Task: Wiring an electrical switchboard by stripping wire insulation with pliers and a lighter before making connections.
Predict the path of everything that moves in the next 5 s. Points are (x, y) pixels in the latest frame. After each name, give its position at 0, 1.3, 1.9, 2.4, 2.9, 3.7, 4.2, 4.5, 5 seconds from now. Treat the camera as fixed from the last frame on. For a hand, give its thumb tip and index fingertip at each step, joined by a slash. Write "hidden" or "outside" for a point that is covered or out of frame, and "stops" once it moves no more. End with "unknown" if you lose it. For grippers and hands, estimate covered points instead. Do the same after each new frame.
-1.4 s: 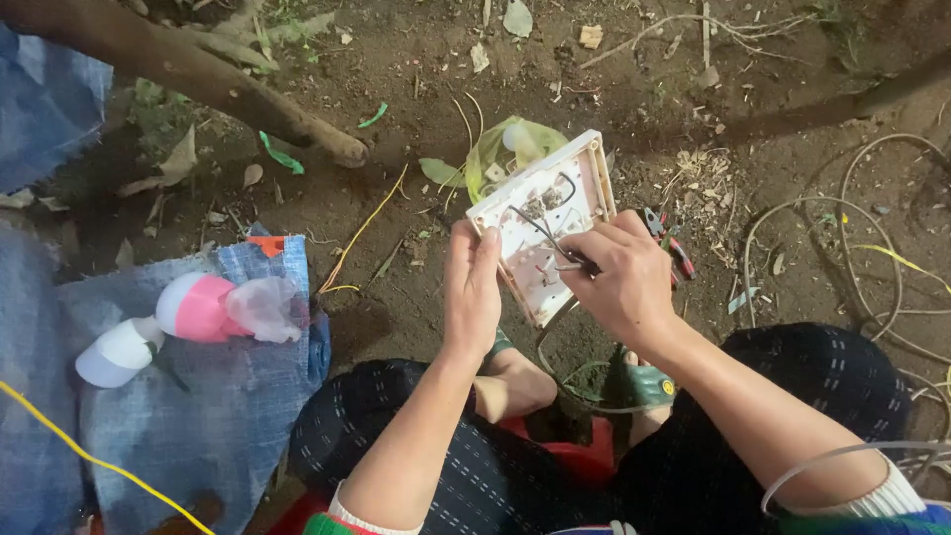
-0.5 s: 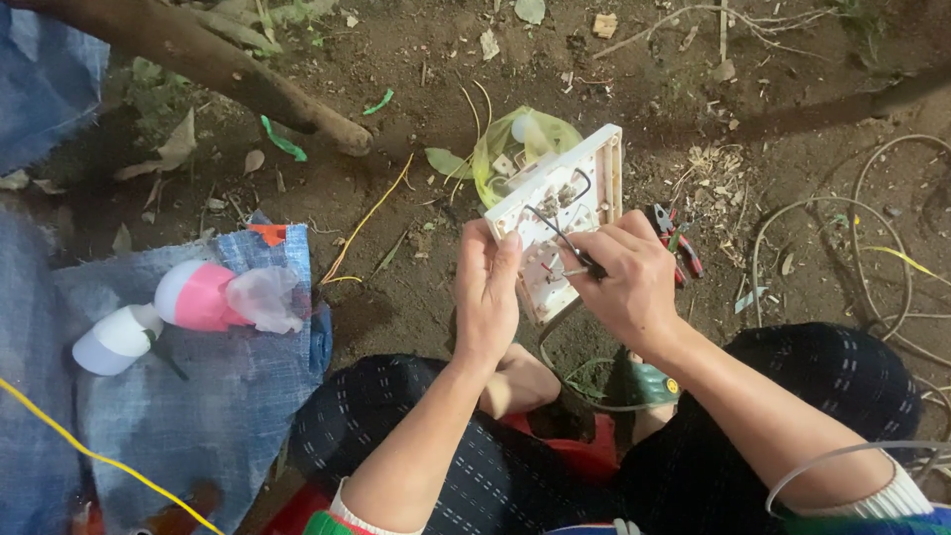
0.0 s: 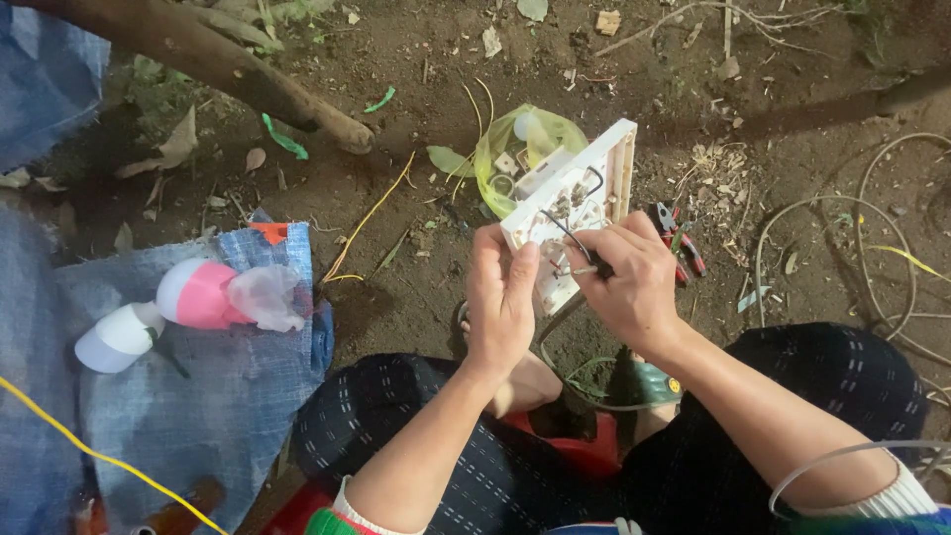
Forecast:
white electrical switchboard: (571, 211) (551, 224) (575, 225) (586, 227) stops
black-handled screwdriver: (599, 263) (634, 243) (614, 255) (609, 260) (610, 260) (605, 262) (606, 264) (604, 264) (599, 268)
left hand: (527, 244)/(526, 239) (504, 221)/(512, 224) (526, 229)/(526, 233) (537, 236)/(536, 235) stops
right hand: (572, 244)/(570, 243) (592, 258)/(585, 242) (590, 257)/(579, 242) (594, 262)/(574, 249) (590, 262)/(572, 247) (590, 265)/(568, 248) stops

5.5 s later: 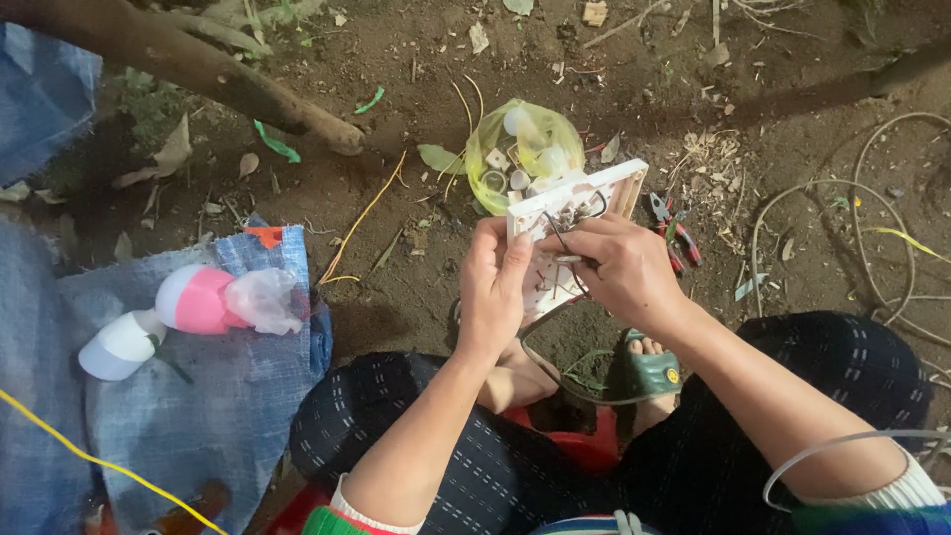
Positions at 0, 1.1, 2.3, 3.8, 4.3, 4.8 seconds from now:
white electrical switchboard: (571, 223) (578, 220) (566, 210) (607, 220) stops
black-handled screwdriver: (585, 262) (583, 258) (700, 185) (713, 213) (704, 213) (703, 215)
left hand: (523, 231)/(525, 231) (526, 228)/(527, 225) (502, 204)/(515, 205) (578, 222)/(563, 226) (580, 226)/(560, 221) (580, 227)/(562, 229)
right hand: (571, 258)/(550, 252) (550, 256)/(554, 248) (656, 178)/(660, 158) (650, 223)/(662, 225) (641, 216)/(657, 224) (639, 220)/(650, 220)

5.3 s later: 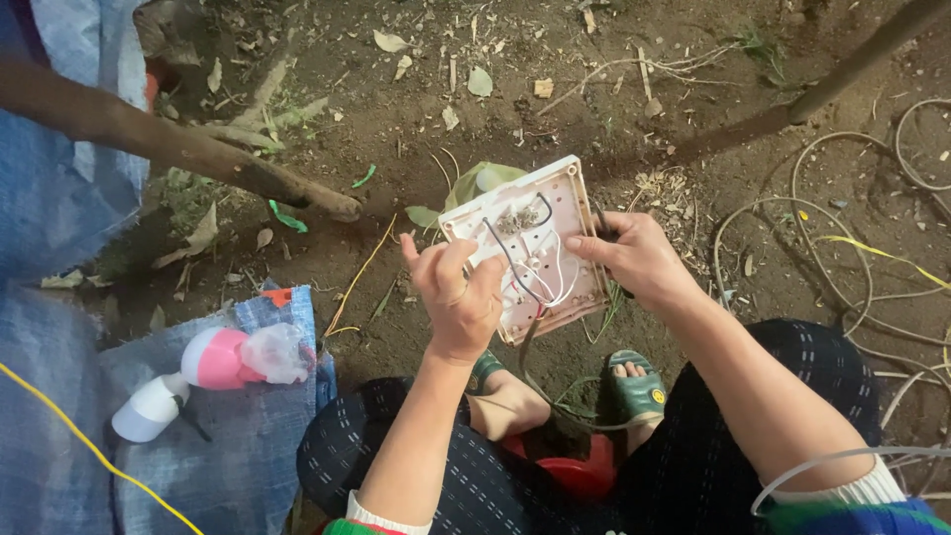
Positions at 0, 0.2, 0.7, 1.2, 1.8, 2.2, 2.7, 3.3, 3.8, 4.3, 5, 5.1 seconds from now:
white electrical switchboard: (529, 250) (529, 247) (531, 253) (544, 276) (529, 265) (519, 259) (520, 257) (526, 265) (531, 268) (524, 269) stops
black-handled screwdriver: (603, 229) (603, 230) (603, 236) (599, 248) (598, 247) (590, 250) (585, 254) (585, 258) (589, 265) (586, 270) (581, 265) (582, 264)
left hand: (499, 253)/(490, 267) (498, 243)/(491, 257) (504, 253)/(496, 253) (519, 279)/(504, 273) (501, 261)/(487, 269) (495, 245)/(476, 259) (488, 235)/(481, 242) (505, 237)/(491, 246) (496, 237)/(494, 237) (506, 239)/(494, 241) (497, 242)/(484, 258) (497, 247)/(487, 244)
right hand: (558, 244)/(571, 242) (560, 245)/(570, 244) (560, 254)/(570, 249) (564, 276)/(573, 272) (557, 274)/(572, 270) (537, 271)/(555, 266) (547, 269)/(551, 257) (548, 273)/(550, 258) (551, 278)/(553, 263) stops

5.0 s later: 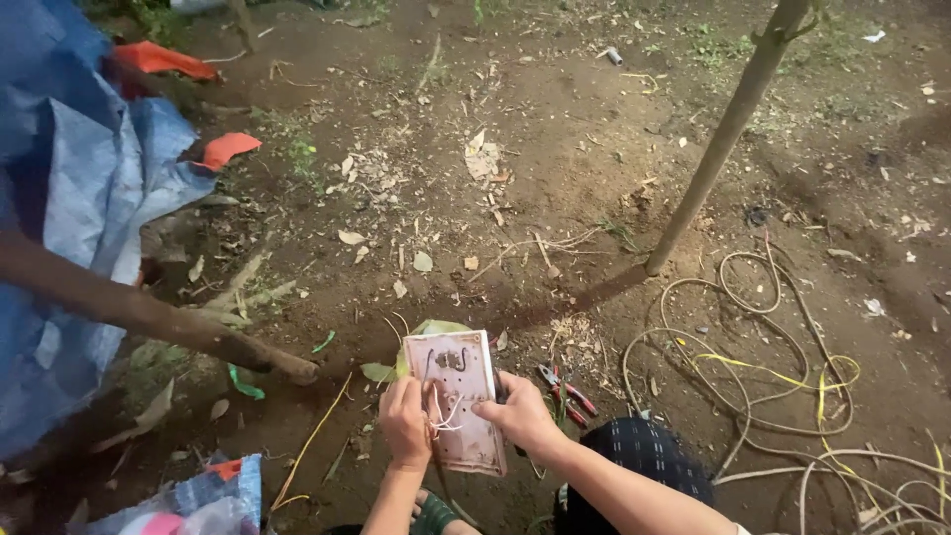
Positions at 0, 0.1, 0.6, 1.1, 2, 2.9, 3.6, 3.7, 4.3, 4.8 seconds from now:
white electrical switchboard: (455, 400) (456, 401) (454, 404) (459, 402) (461, 401) (453, 407) (452, 409) (451, 408) (455, 400) (475, 363)
black-handled screwdriver: (501, 391) (501, 390) (498, 390) (504, 390) (504, 393) (499, 395) (498, 397) (498, 397) (504, 393) (521, 378)
left hand: (435, 380)/(425, 396) (435, 384)/(427, 384) (429, 382)/(423, 397) (417, 381)/(406, 361) (431, 378)/(421, 372) (423, 390)/(417, 377) (437, 394)/(417, 387) (440, 397)/(416, 386) (437, 389)/(414, 377) (514, 436)/(482, 385)
right hand: (474, 408)/(477, 396) (474, 407)/(476, 394) (474, 410)/(475, 397) (475, 408)/(477, 395) (481, 407)/(484, 396) (476, 411)/(476, 399) (474, 414)/(474, 402) (474, 414)/(473, 400) (482, 402)/(481, 395) (497, 381)/(502, 376)

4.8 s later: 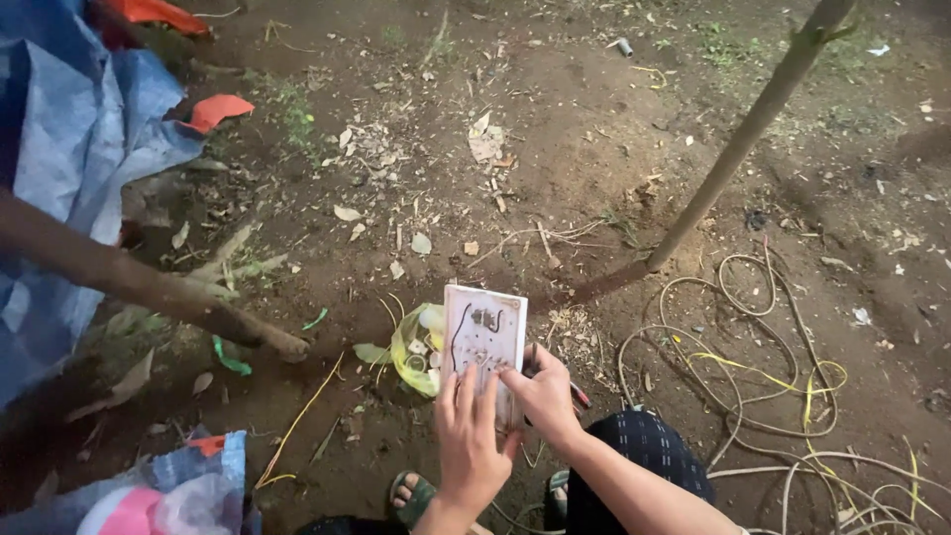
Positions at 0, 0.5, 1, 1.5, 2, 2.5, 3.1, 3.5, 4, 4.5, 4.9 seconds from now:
white electrical switchboard: (483, 351) (471, 345) (458, 359) (467, 364) (487, 362) (465, 378) (396, 362) (401, 372) (419, 414) (469, 431) (509, 472)
black-handled screwdriver: (529, 369) (516, 381) (531, 394) (546, 406) (546, 422) (536, 414) (532, 492) (561, 417) (610, 295) (635, 215) (612, 200)
long grey power cable: (528, 528) (528, 528) (528, 528) (528, 528) (528, 528) (528, 528) (514, 469) (521, 474) (566, 267) (596, 230) (567, 212)
left hand: (520, 427)/(491, 373) (500, 401)/(480, 372) (456, 390)/(409, 352) (434, 392)/(409, 340) (422, 373)/(437, 343) (420, 380)/(423, 365) (341, 374)/(348, 343) (339, 393)/(352, 359) (366, 413)/(375, 399) (420, 430)/(429, 409) (476, 467)/(495, 410)
right hand: (504, 370)/(509, 366) (487, 380)/(495, 373) (501, 381)/(492, 378) (514, 354)/(503, 373) (527, 352)/(508, 362) (509, 370)/(509, 382) (525, 486)/(508, 460) (510, 468)/(511, 475) (619, 244)/(614, 253) (639, 162)/(645, 159) (609, 136)/(616, 134)

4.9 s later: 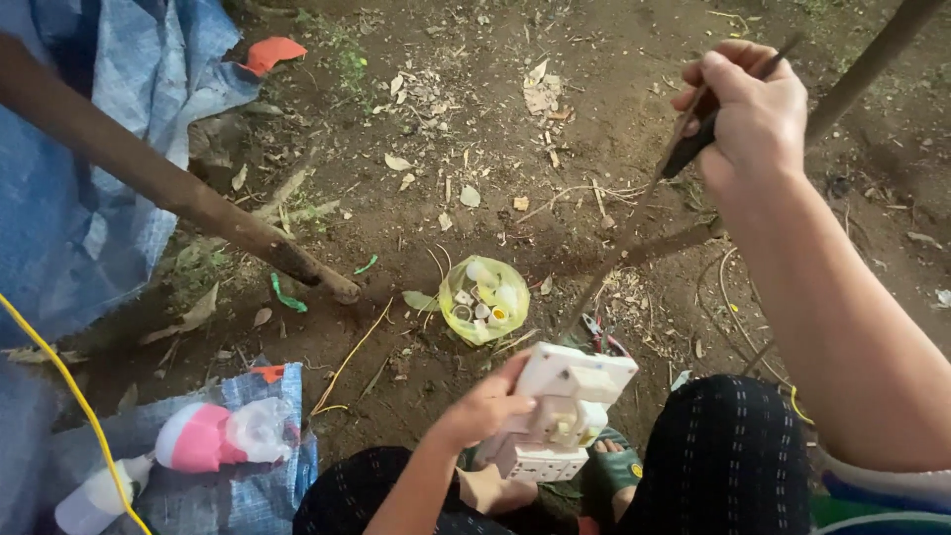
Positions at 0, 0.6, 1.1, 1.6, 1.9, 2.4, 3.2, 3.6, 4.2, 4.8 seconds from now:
white electrical switchboard: (562, 410) (534, 360) (541, 361) (590, 427) (597, 441) (566, 419) (531, 356) (481, 325) (349, 280) (89, 116)
black-handled screwdriver: (703, 134) (734, 133) (799, 82) (739, 87) (711, 104) (681, 155) hidden hidden (503, 294) (450, 276)
long grey power cable: (688, 116) (717, 117) (786, 62) (699, 78) (671, 88) (648, 120) (625, 303) (600, 309) (487, 228) (384, 308)
left hand: (530, 402)/(549, 351) (503, 355)/(501, 320) (509, 366)/(521, 338) (552, 412)/(565, 394) (559, 454)/(593, 399) (521, 418)/(538, 394) (470, 355)/(498, 326) (426, 314)/(438, 298) (319, 267)/(328, 251) (48, 111)/(32, 89)
right hand: (710, 59)/(719, 55) (736, 60)/(752, 50) outside outside (702, 12)/(711, 3) (681, 91)/(660, 77) (509, 269)/(492, 247) (503, 274)/(490, 263) (467, 249)/(449, 249) (405, 247)/(395, 251)

